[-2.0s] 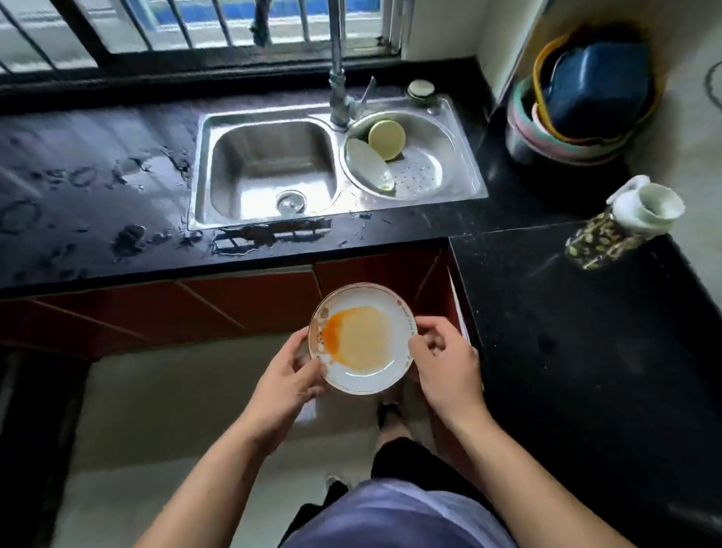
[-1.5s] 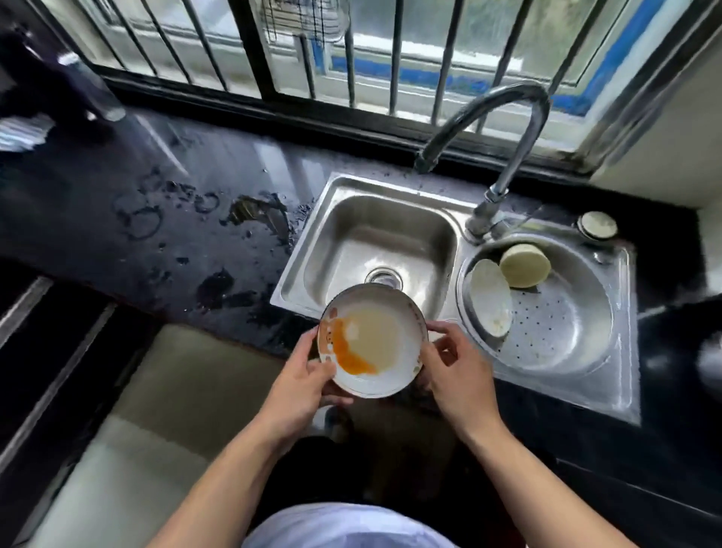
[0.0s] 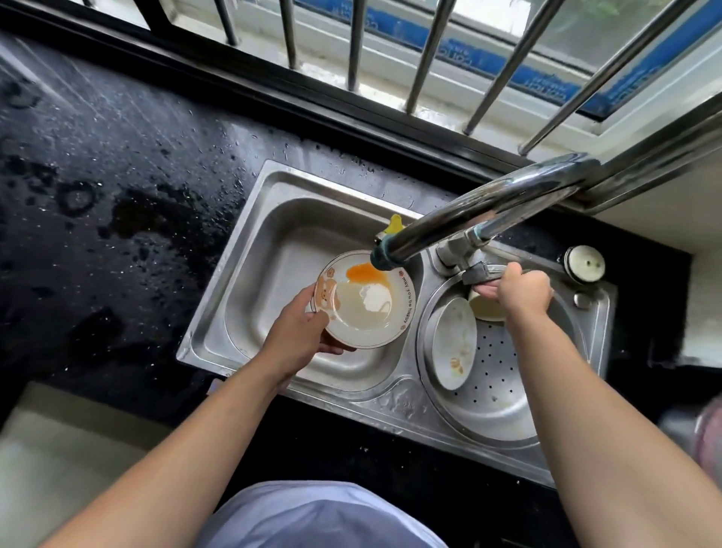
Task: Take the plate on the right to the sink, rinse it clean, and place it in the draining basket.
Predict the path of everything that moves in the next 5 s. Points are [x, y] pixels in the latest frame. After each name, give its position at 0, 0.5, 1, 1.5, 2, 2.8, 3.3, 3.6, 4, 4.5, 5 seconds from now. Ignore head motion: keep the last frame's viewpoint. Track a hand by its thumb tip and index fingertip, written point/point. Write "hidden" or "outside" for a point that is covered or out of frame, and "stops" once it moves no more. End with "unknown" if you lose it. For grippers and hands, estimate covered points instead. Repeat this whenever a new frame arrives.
small white plate with bear print: [364, 299] [363, 296] [362, 290] [351, 287] [342, 296] [333, 282] [328, 290] [349, 307] [359, 311] [327, 296] [370, 328]
left hand: [325, 316]/[339, 286] [328, 312]/[331, 283] [331, 310]/[329, 285] [319, 308]/[316, 281] [312, 318]/[307, 287] [313, 306]/[304, 281] [298, 313]/[294, 284] [315, 323]/[323, 315] [337, 341]/[349, 333] [347, 341]/[367, 328] [391, 395]/[422, 385]
right hand: [514, 272]/[486, 286] [457, 303]/[453, 298] [338, 337]/[316, 298] [335, 348]/[309, 307] [344, 353]/[326, 317] [334, 344]/[305, 311] [367, 335]/[349, 317] [400, 304]/[397, 295] [491, 268]/[489, 269] [439, 321]/[434, 299] [418, 321]/[405, 330]

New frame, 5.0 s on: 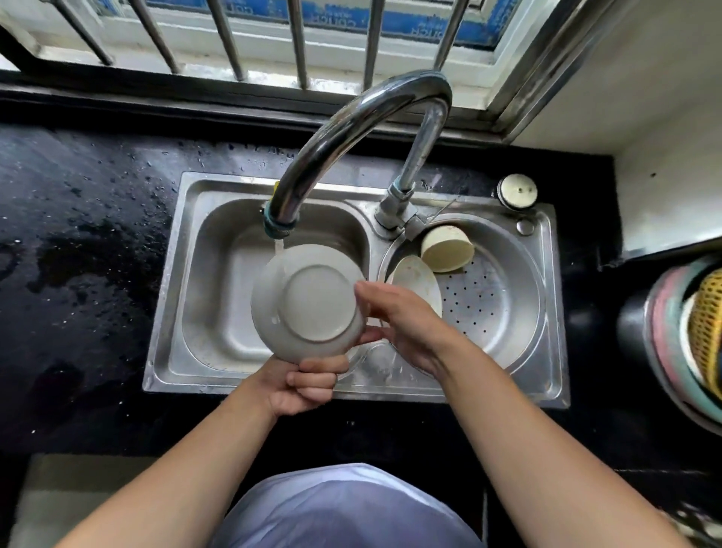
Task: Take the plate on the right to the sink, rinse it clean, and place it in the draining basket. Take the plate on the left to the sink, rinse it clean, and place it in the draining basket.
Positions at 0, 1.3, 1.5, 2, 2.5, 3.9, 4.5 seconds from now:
small white plate with bear print: [309, 304] [464, 351] [458, 349] [454, 348] [457, 346] hidden hidden
left hand: [344, 361]/[377, 345] [379, 419]/[402, 377] [375, 416]/[401, 377] [374, 418]/[401, 377] [378, 418]/[402, 378] outside outside
right hand: [352, 284]/[344, 296] [473, 374]/[463, 365] [459, 378]/[453, 364] [457, 375]/[449, 376] [458, 386]/[454, 379] outside outside

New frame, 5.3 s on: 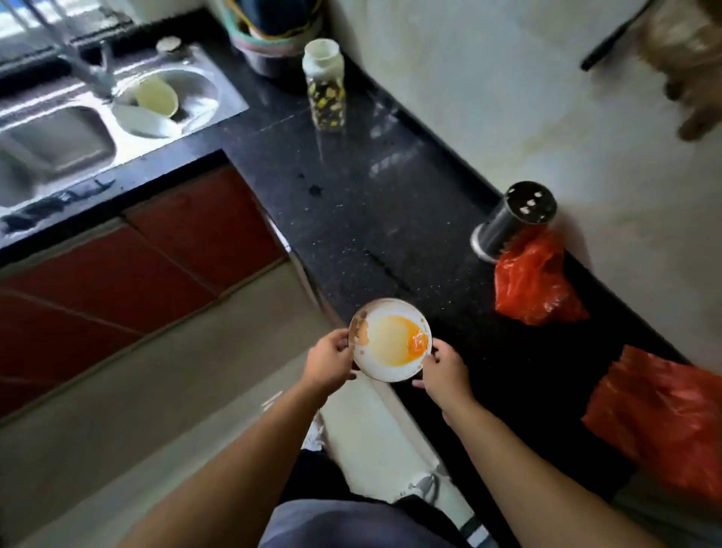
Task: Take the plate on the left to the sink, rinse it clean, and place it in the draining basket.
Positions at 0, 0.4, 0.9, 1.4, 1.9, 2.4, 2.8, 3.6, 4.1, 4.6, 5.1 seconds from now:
small white plate with bear print: [389, 339] [219, 312] [84, 224] [30, 142] [20, 105] [22, 95] [24, 94] [34, 110] [33, 111] [34, 113] [35, 118]
chrome faucet lever: [107, 59] [107, 59] [107, 59] [107, 59] [107, 59] [126, 57] [119, 52] stops
left hand: [350, 350]/[359, 337] [170, 336]/[180, 322] [48, 249]/[50, 238] outside outside outside outside outside [1, 113]/outside [8, 122]/[2, 120] [6, 121]/[6, 128]
right hand: [431, 356]/[425, 340] [260, 311]/[255, 300] [119, 208]/[114, 200] [59, 120]/[55, 125] [97, 47]/[101, 57] [122, 41]/[131, 57] [121, 42]/[119, 53] [64, 98]/[65, 107] [61, 99]/[62, 107] [22, 113]/[31, 120] [19, 116]/[37, 126]

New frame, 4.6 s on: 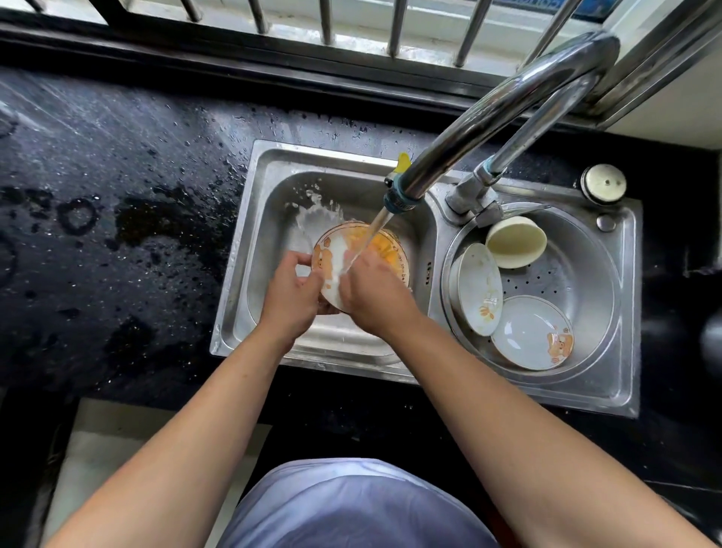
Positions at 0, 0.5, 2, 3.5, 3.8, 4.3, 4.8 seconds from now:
small white plate with bear print: [359, 264] [353, 269] [342, 261] [425, 276] [578, 290] [601, 275] [579, 283]
left hand: [321, 267]/[317, 266] [320, 264]/[312, 271] [340, 263]/[340, 257] [427, 346]/[437, 313] [511, 353]/[522, 327] [538, 327]/[535, 306] [533, 318]/[529, 304]
right hand: [347, 274]/[347, 264] [340, 278]/[346, 274] [456, 254]/[452, 253] [455, 289]/[449, 277] [618, 302]/[605, 302] [639, 275]/[621, 260] [609, 276]/[608, 276]

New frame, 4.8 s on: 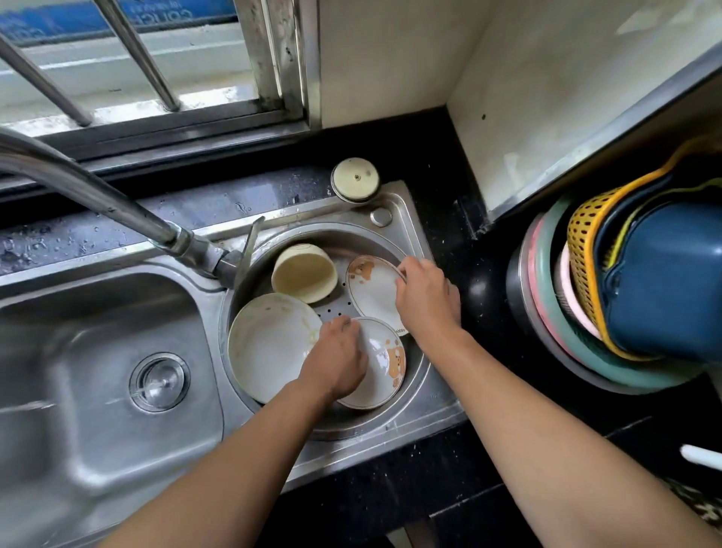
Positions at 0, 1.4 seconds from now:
left hand: [356, 347]/[354, 329] [314, 403]/[323, 370]
right hand: [400, 273]/[403, 272] [397, 307]/[401, 296]

